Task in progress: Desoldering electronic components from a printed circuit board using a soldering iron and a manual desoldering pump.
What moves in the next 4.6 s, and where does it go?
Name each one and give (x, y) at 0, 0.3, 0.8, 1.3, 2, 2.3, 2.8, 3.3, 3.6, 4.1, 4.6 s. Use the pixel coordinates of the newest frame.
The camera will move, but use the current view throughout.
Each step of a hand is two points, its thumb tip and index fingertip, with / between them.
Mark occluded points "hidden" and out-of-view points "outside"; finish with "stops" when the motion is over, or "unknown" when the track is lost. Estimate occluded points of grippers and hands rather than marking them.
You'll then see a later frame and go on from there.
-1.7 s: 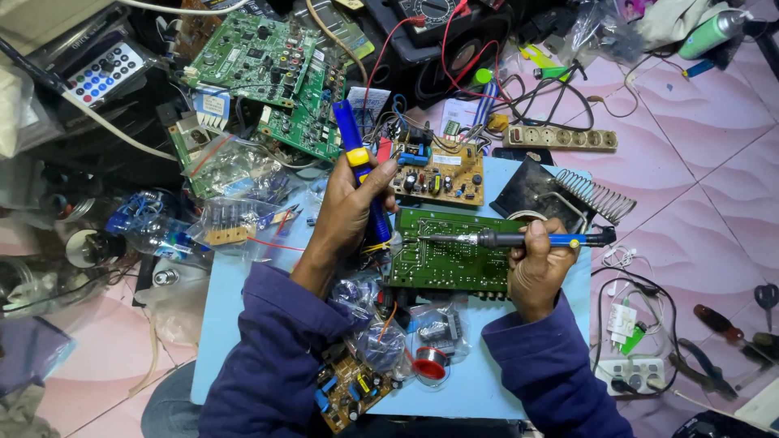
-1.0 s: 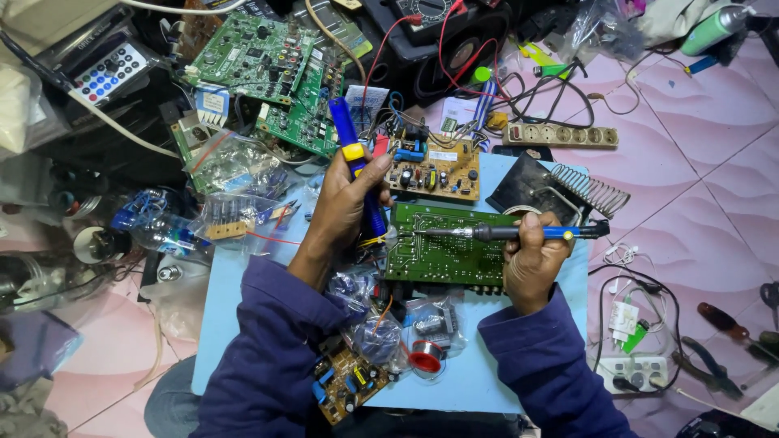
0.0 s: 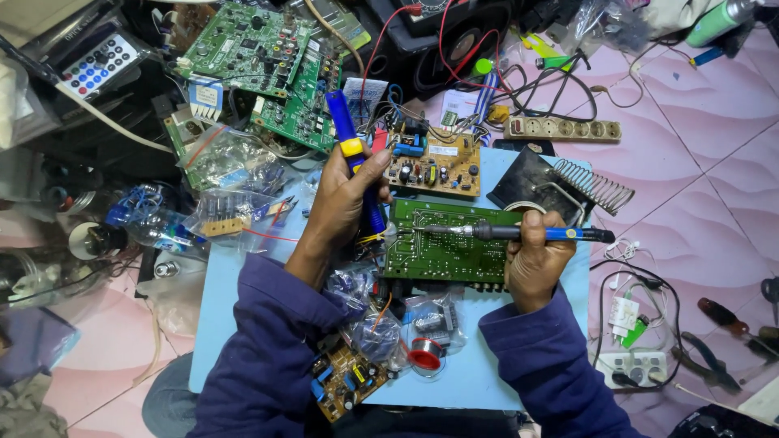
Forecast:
right hand: (533, 208)/(525, 234) (530, 208)/(526, 229) (530, 210)/(528, 232) (534, 208)/(530, 234) (534, 207)/(531, 235) (534, 209)/(532, 235) (532, 207)/(530, 234) (534, 210)/(531, 235) (533, 205)/(531, 228) (536, 209)/(533, 221) (562, 215)/(524, 211)

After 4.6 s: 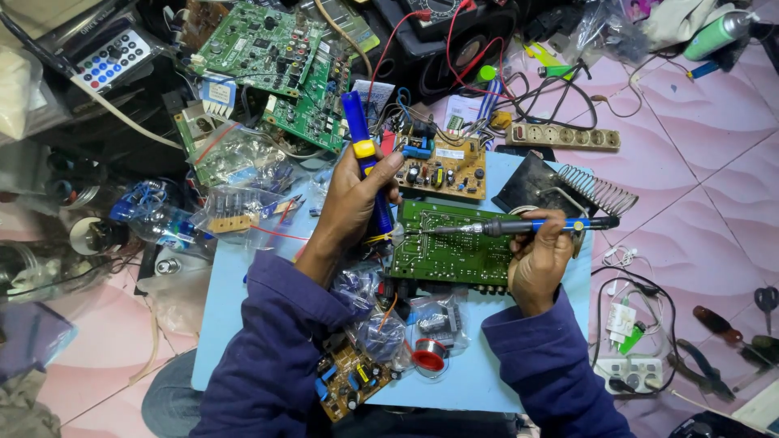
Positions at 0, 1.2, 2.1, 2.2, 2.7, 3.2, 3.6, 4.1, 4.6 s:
right hand: (566, 219)/(528, 215) (528, 215)/(523, 218) stops

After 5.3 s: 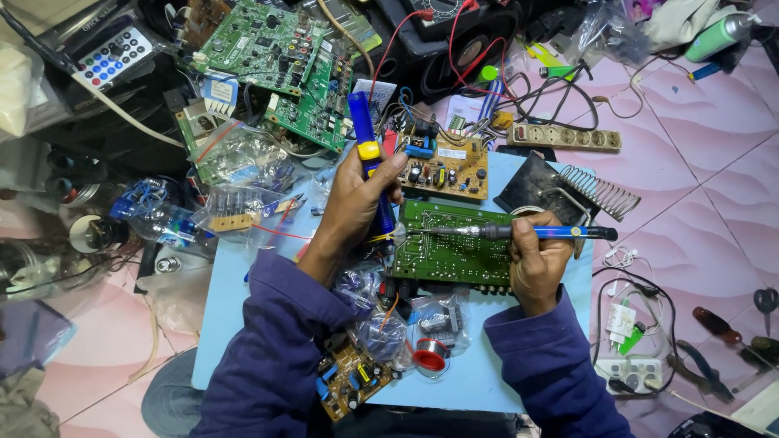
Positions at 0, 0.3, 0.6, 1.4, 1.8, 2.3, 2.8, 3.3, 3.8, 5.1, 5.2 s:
blue soldering iron: (519, 231) (519, 232) (520, 232) (521, 232) (507, 220) (507, 211) (492, 212) (499, 233) (522, 238) stops
blue and yellow desoldering pump: (374, 165) (372, 166) (373, 165) (372, 165) (309, 126) (344, 235) (356, 196) (371, 203) (393, 229) (399, 239) (399, 240)
left hand: (404, 156)/(388, 161) (403, 155)/(388, 161) (403, 155)/(388, 161) (402, 153)/(387, 158) (344, 111)/(332, 110) (354, 248)/(353, 232) (362, 210)/(354, 206) (385, 221)/(384, 209) (404, 231)/(405, 218) (408, 232)/(414, 223) (409, 233)/(414, 224)
right hand: (521, 217)/(519, 225) (522, 219)/(522, 225) (523, 218)/(521, 224) (525, 216)/(525, 225) (509, 208)/(511, 219) (506, 195)/(505, 207) (488, 197)/(488, 207) (501, 219)/(498, 228) (524, 223)/(522, 230) stops

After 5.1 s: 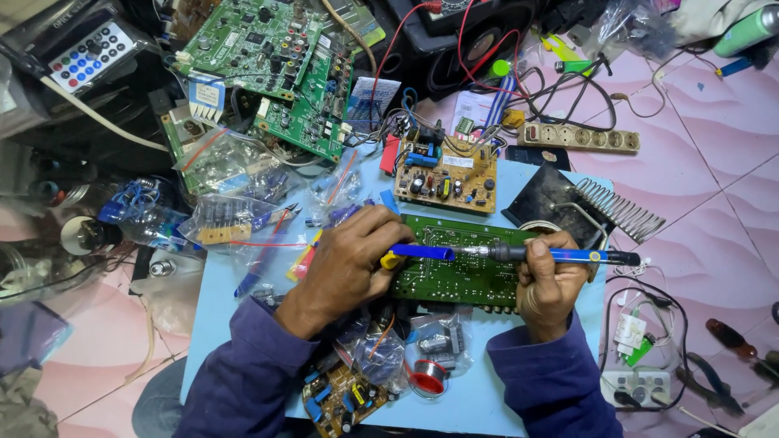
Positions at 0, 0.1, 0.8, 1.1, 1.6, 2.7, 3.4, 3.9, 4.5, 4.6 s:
blue and yellow desoldering pump: (398, 257) (398, 258) (398, 257) (399, 257) (399, 258) (400, 260) (397, 259) (383, 247) stops
left hand: (408, 249)/(414, 240) (408, 250)/(414, 241) (408, 251)/(413, 239) (409, 249)/(412, 239) (411, 248)/(412, 240) (412, 250)/(411, 247) (412, 246)/(412, 244) (399, 232)/(401, 227) stops

